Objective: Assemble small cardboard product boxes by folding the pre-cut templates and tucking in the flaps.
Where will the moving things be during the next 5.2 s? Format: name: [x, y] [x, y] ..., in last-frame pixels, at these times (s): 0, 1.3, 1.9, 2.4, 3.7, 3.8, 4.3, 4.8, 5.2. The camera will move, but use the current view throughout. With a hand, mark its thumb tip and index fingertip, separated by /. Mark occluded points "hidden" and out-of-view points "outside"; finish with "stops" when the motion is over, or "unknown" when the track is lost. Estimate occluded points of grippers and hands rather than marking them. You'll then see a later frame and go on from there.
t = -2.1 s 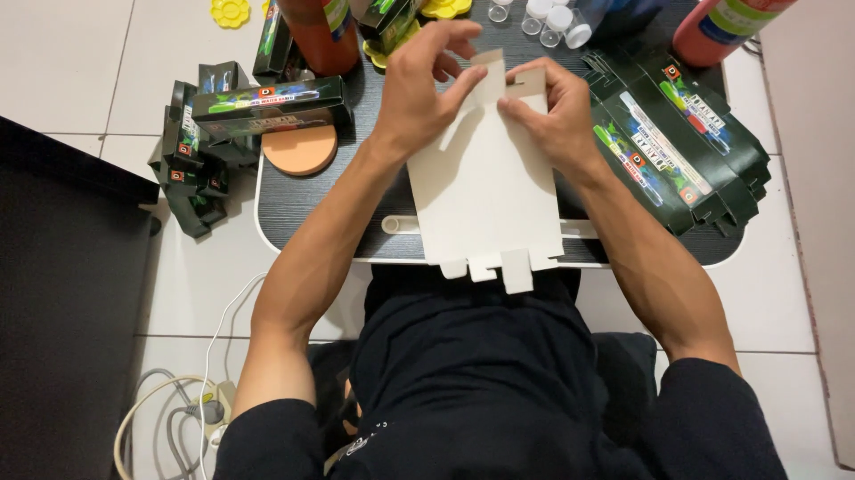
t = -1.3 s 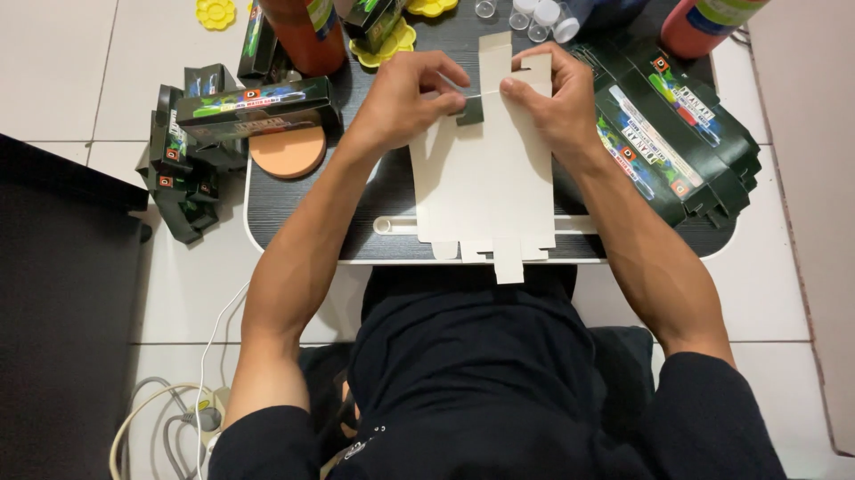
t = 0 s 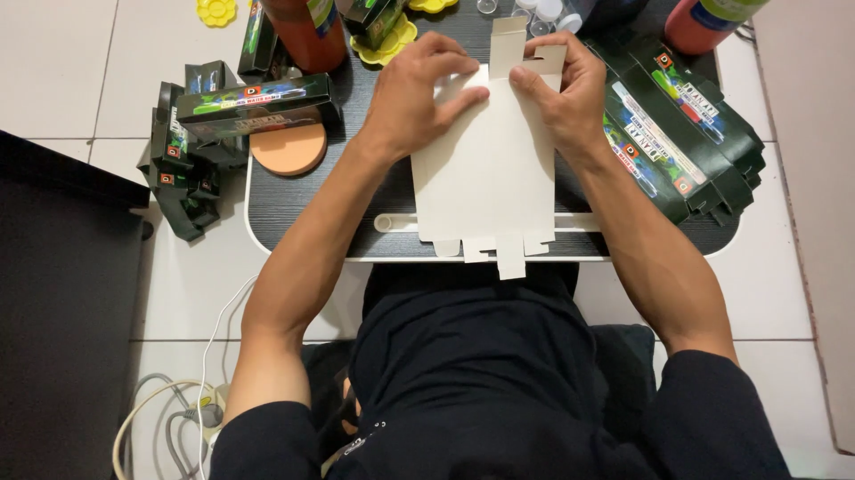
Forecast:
dark green cardboard box template with white inside: [484, 157] [484, 153] [484, 143] [494, 130] [495, 162] [497, 161] [502, 162] [497, 164] [501, 105]
left hand: [487, 91]/[476, 69] [475, 84]/[472, 71] [472, 70]/[456, 46] [450, 59]/[456, 31] [434, 78]/[440, 58] [449, 80]/[449, 83] [456, 107]/[435, 102] [452, 96]/[444, 114] [452, 45]/[440, 64]
right hand: [511, 71]/[527, 57] [509, 68]/[524, 59] [522, 57]/[535, 49] [542, 46]/[566, 23] [475, 118]/[483, 99] [473, 119]/[481, 96] [474, 115]/[481, 97] [477, 110]/[484, 95] [530, 54]/[570, 15]

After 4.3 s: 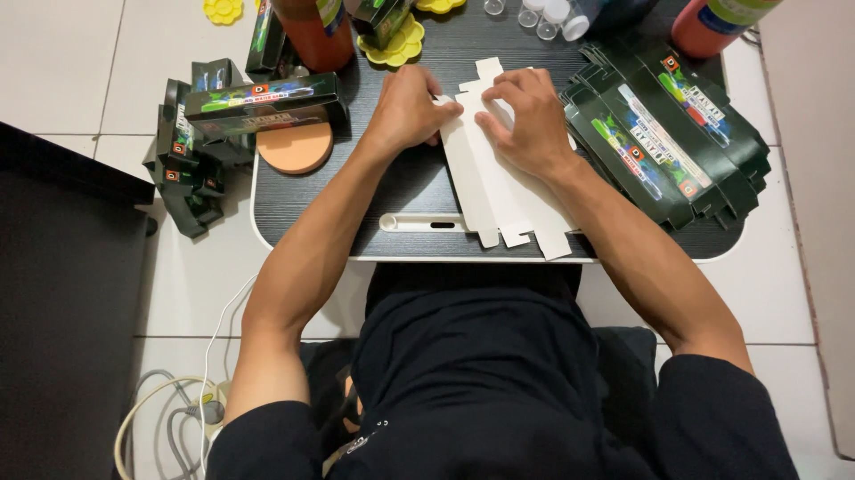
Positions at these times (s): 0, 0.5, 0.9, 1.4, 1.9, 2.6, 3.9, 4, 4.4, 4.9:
dark green cardboard box template with white inside: [505, 163] [500, 165] [506, 105] [489, 108] [498, 99] [499, 121] [516, 132] [525, 135] [514, 139] [535, 104]
left hand: [460, 107]/[439, 102] [456, 96]/[448, 113] [457, 44]/[445, 63] [450, 29]/outside [473, 67]/[459, 8] [494, 83]/[477, 20] [548, 145]/[512, 36] [554, 149]/[515, 40] [503, 84]/[508, 26] [484, 52]/[479, 5]
right hand: [478, 115]/[485, 97] [481, 110]/[488, 95] [536, 54]/[575, 15] [530, 61]/[547, 41] [544, 58]/[571, 36] [519, 92]/[533, 28] [544, 58]/[566, 16] [513, 68]/[540, 25] [544, 46]/[543, 49] outside

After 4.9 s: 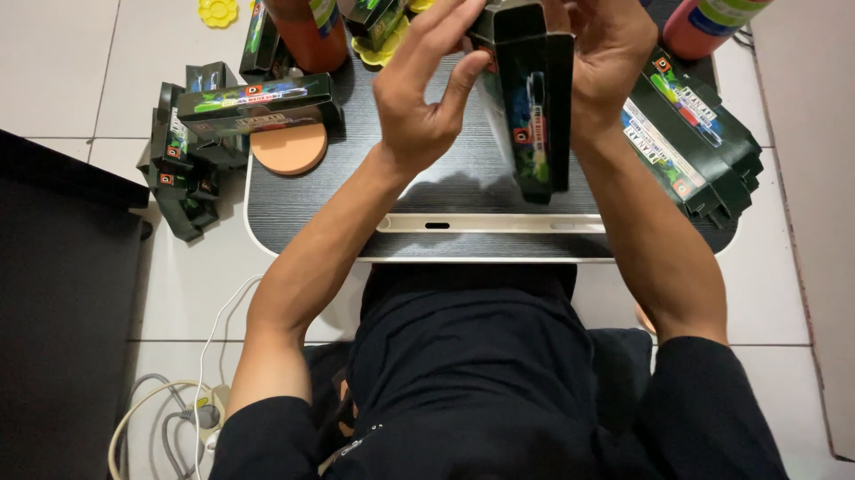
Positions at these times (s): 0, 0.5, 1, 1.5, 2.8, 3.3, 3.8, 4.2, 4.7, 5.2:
dark green cardboard box template with white inside: [532, 104] [511, 100] [508, 92] [497, 89] [498, 67] [498, 47] [489, 23] [489, 27] stops
left hand: [482, 54]/[476, 8] [479, 90]/[464, 36] [485, 112]/[480, 54] [490, 123]/[463, 42] [500, 86]/[493, 54] [496, 84]/[489, 57] [479, 79]/[491, 67] [483, 71]/[487, 63] [478, 71]/[489, 58] [465, 42]/outside
right hand: outside [513, 77]/[514, 44] [511, 56]/[507, 70] [513, 69]/[521, 81] [498, 86]/[520, 90] [524, 109]/[525, 83] [507, 60]/[532, 55] [487, 68]/[503, 61] [477, 66]/[493, 54] [474, 66]/[487, 65]

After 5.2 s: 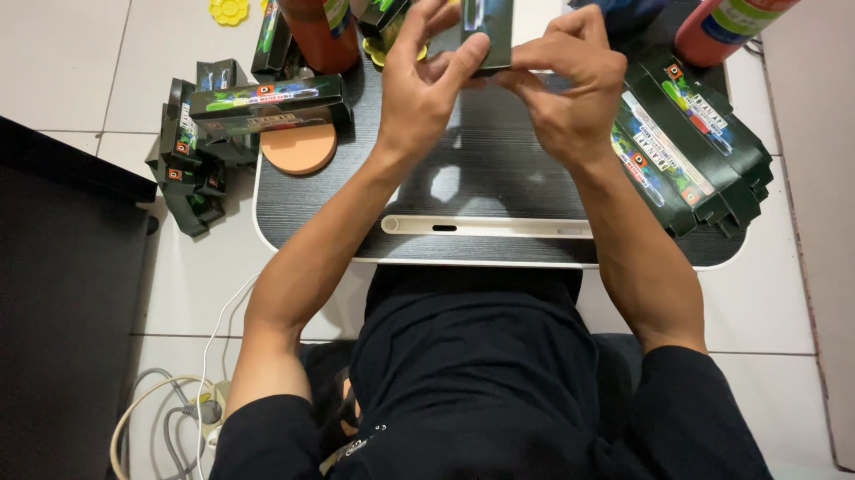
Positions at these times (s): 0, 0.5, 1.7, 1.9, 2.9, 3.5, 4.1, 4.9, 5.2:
dark green cardboard box template with white inside: [501, 29] [510, 32] [501, 15] [502, 9] [484, 32] [480, 34] [474, 23] [491, 92] [494, 93]
left hand: [480, 44]/outside [496, 58]/[474, 6] [502, 64]/[486, 10] [501, 59]/[485, 9] [466, 30]/[464, 16] [449, 14]/outside [499, 66]/[455, 23] [470, 99]/[506, 70] [495, 132]/[481, 119]
right hand: [488, 68]/[502, 67] [496, 62]/[498, 71] [493, 66]/[500, 73] [503, 65]/[508, 70] [472, 93]/[500, 92] [499, 85]/[500, 88] [499, 71]/[518, 15] [511, 111]/[523, 104] [519, 123]/[525, 118]

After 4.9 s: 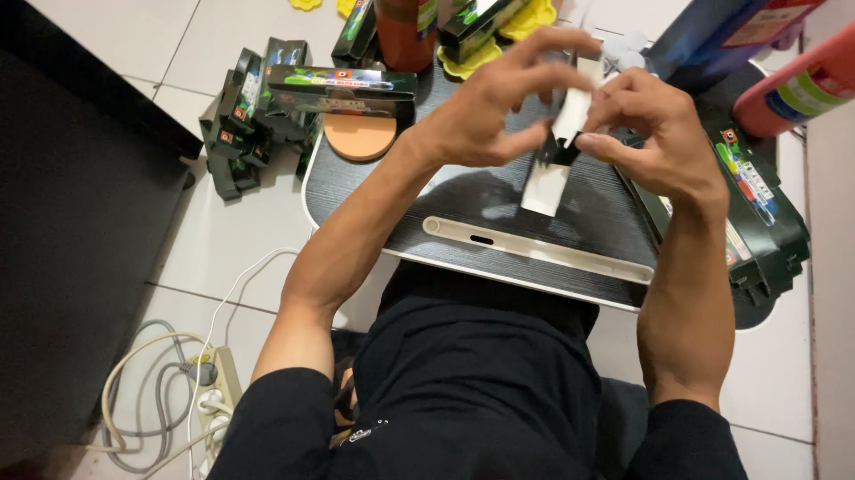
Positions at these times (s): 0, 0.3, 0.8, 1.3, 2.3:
left hand: [544, 120]/[590, 99] [559, 155]/[550, 140] [570, 154]/[553, 143] [549, 174]/[548, 164] [565, 160]/[554, 149]
right hand: [578, 138]/[589, 134] [580, 151]/[586, 147] [565, 152]/[571, 154] [566, 166]/[565, 168] [564, 152]/[565, 151]

